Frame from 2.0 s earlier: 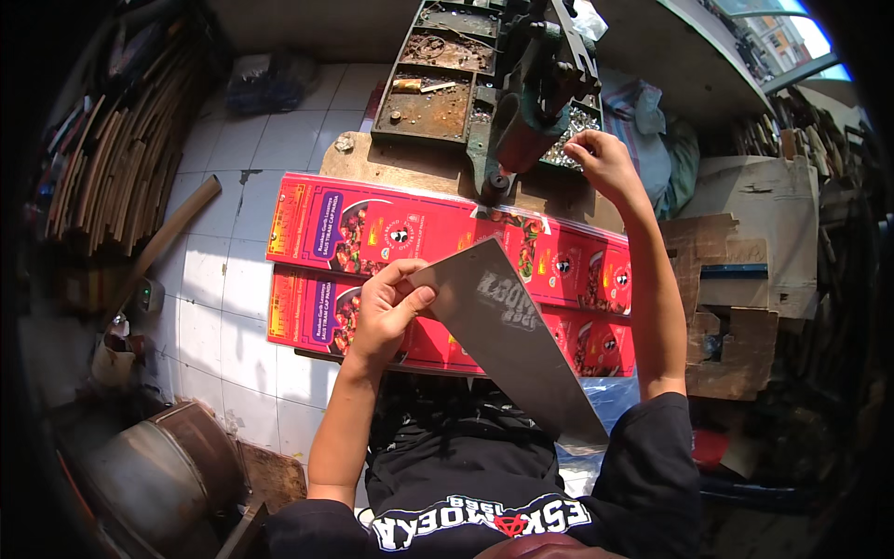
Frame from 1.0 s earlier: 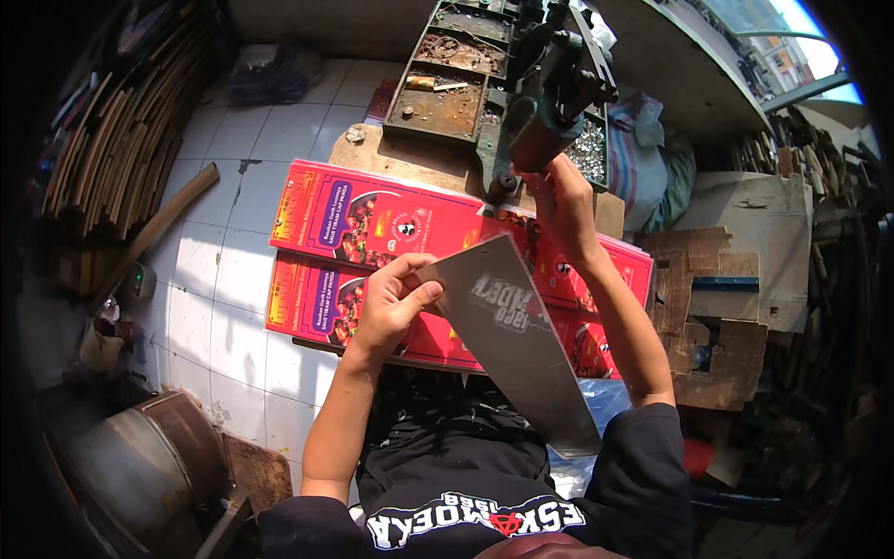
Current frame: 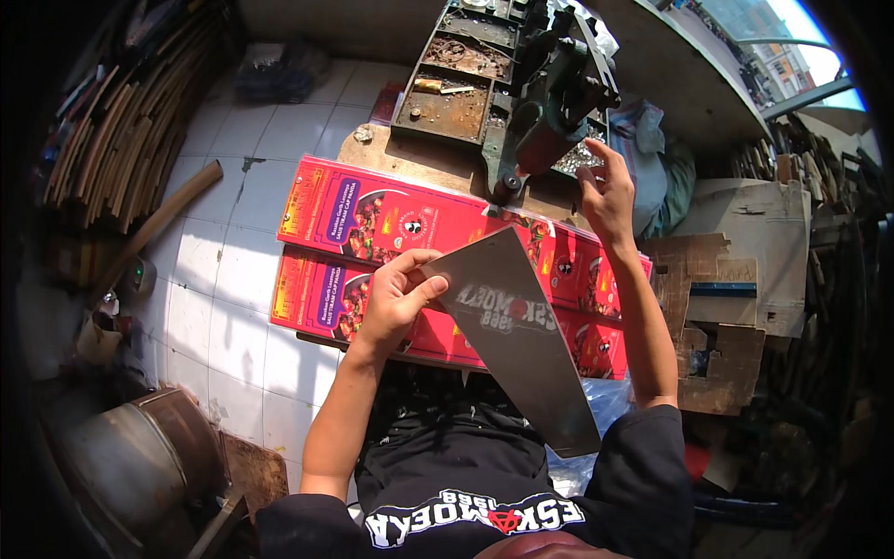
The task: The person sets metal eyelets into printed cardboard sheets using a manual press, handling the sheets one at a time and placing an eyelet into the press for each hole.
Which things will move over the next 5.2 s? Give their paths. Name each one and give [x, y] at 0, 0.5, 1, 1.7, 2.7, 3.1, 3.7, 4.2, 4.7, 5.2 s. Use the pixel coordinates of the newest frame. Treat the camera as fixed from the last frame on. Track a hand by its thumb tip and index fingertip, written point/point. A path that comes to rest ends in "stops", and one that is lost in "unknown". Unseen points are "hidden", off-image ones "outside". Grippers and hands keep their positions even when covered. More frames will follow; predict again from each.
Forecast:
red printed cardboard sheet with grey back: [517, 335] [553, 320] [555, 307] [554, 303] [553, 312] [554, 314] [550, 308] [558, 324] [564, 351] [565, 361]
left hand: [443, 279]/[445, 260] [509, 232]/[505, 222] [501, 200]/[491, 179] [498, 201]/[491, 178] [497, 200]/[491, 175] [495, 200]/[489, 173] [496, 206]/[483, 175] [501, 221]/[494, 198] [482, 253]/[484, 214] [408, 296]/[451, 270]
right hand: [581, 168]/[586, 149] [575, 359]/[596, 310] [575, 331]/[589, 286] [578, 327]/[594, 280] [576, 325]/[589, 280] [576, 325]/[588, 280] [576, 327]/[590, 280] [586, 364]/[575, 322] [600, 453]/[543, 383] [588, 409]/[610, 364]

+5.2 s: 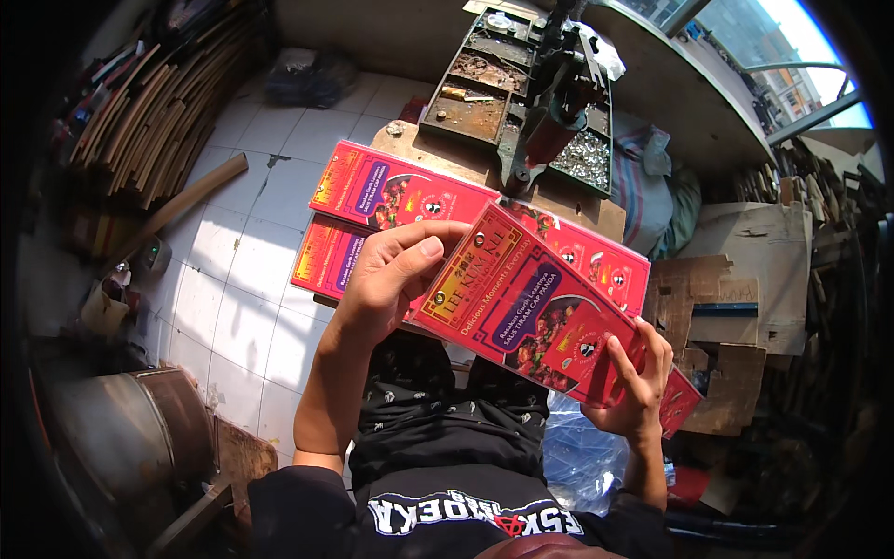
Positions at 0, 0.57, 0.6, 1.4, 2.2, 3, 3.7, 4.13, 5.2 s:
red printed cardboard sheet with grey back: [566, 324] [569, 317] [568, 318] [580, 311] [572, 311] [561, 309] [561, 305] [569, 308] [569, 310]
left hand: [431, 239]/[467, 228] [453, 249]/[455, 245] [454, 249]/[457, 244] [470, 255]/[476, 236] [462, 253]/[463, 246] [442, 249]/[448, 240] [447, 252]/[461, 229] [449, 260]/[465, 235] [458, 260]/[463, 239]
right hand: [588, 392]/[609, 339] [600, 354]/[623, 323] [600, 354]/[624, 324] [605, 350]/[633, 325] [601, 359]/[626, 326] [587, 360]/[598, 327] [585, 360]/[602, 325] [592, 358]/[615, 336] [586, 366]/[619, 333]

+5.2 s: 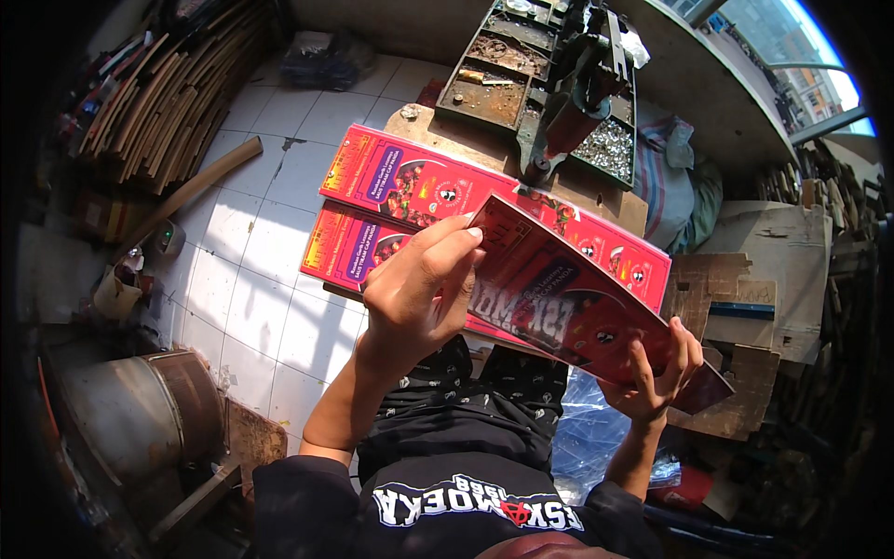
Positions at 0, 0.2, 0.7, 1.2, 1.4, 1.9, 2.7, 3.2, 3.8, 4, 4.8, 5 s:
left hand: [472, 253]/[477, 233] [471, 251]/[477, 230] [459, 253]/[472, 230] [463, 251]/[467, 230] [463, 247]/[465, 235] [469, 252]/[458, 216] [465, 250]/[452, 216] [463, 246]/[448, 214] [460, 249]/[447, 217] [467, 238]/[454, 207] [465, 248]/[476, 232] [465, 251]/[474, 236]

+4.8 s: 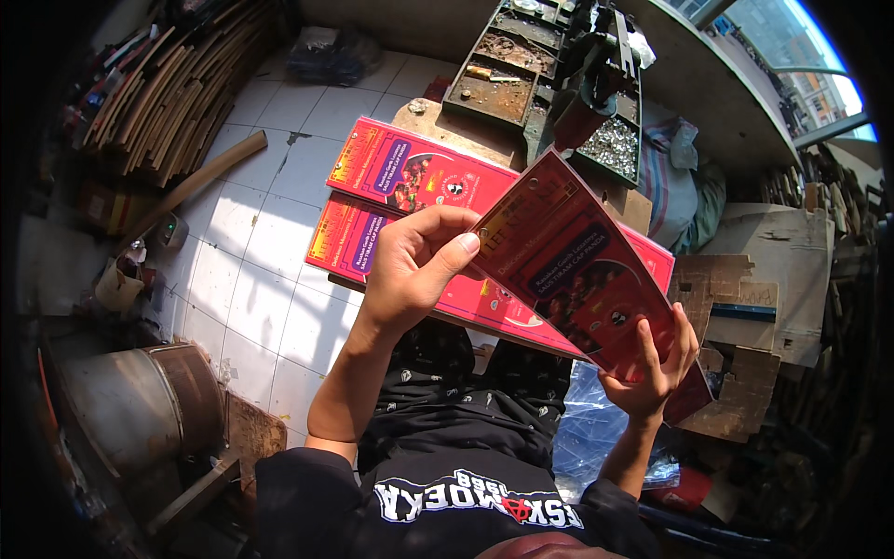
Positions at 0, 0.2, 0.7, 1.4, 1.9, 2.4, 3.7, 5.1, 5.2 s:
left hand: [473, 238]/[484, 224] [473, 242]/[482, 228] [477, 246]/[478, 237] [438, 219]/[458, 207] [468, 239]/[468, 214] [467, 242]/[469, 211] [464, 248]/[466, 213] [484, 257]/[472, 221] [484, 256]/[473, 218]

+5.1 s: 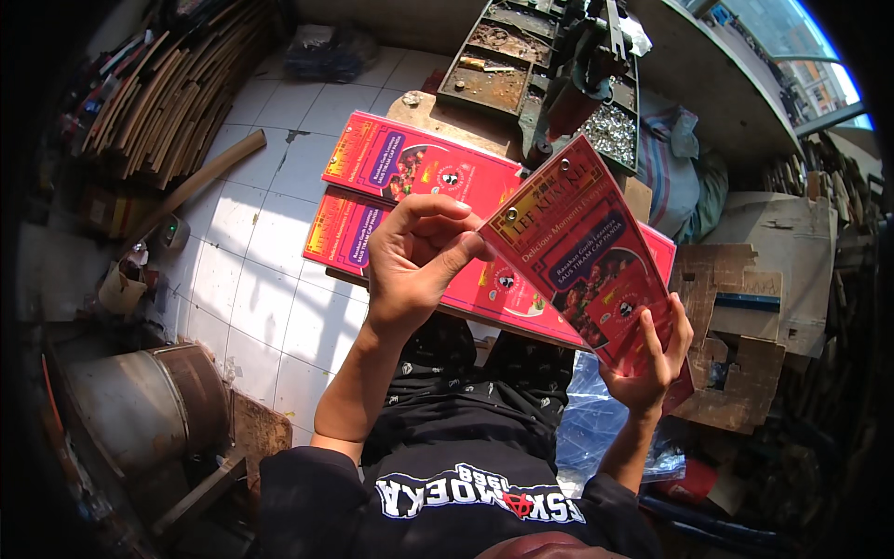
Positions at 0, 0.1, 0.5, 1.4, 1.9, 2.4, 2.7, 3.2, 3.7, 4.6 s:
red printed cardboard sheet with grey back: [605, 279] [606, 281] [609, 278] [611, 282] [609, 284] [595, 287] [558, 299] [515, 224] [513, 204] [513, 204]
left hand: [477, 245]/[463, 210] [476, 245]/[464, 206] [475, 251]/[465, 198] [466, 256]/[467, 219] [460, 242]/[468, 222] [448, 236]/[466, 223] [433, 261]/[435, 262] [347, 286]/[358, 275] [375, 331]/[378, 320] [337, 225]/[318, 200]
right hand: [610, 349]/[648, 307] [611, 350]/[649, 306] [612, 352]/[650, 306] [609, 355]/[651, 310] [608, 355]/[653, 311] [608, 351]/[643, 308] [589, 352]/[596, 311] [520, 272]/[516, 202] [599, 304]/[636, 264] [631, 306]/[670, 281]

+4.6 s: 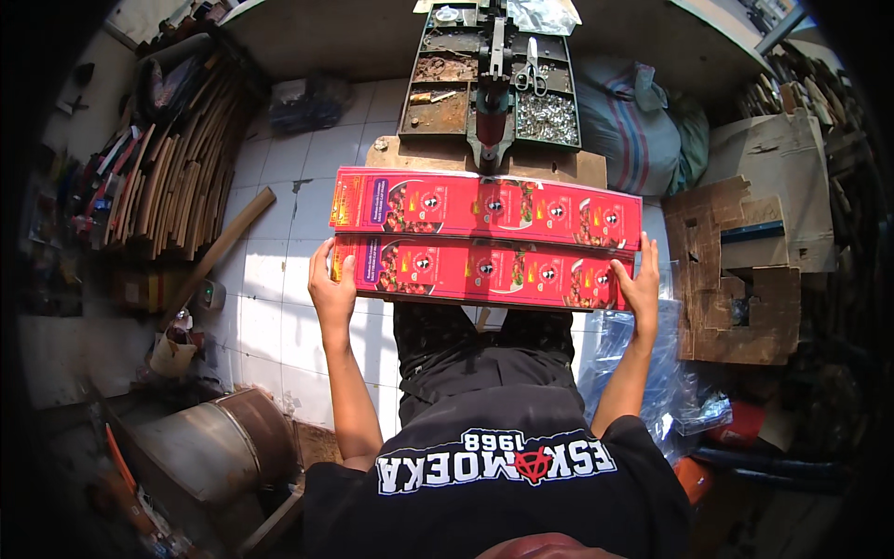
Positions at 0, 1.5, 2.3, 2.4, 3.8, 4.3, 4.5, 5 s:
left hand: [349, 257]/[331, 241] [434, 237]/[408, 204] unknown
right hand: [613, 263]/[644, 233] [547, 149]/[551, 128] [538, 118]/[540, 115] [540, 116]/[541, 114] [549, 107]/[553, 107] [552, 109]/[557, 107] [537, 131]/[540, 121] [547, 118]/[544, 114]

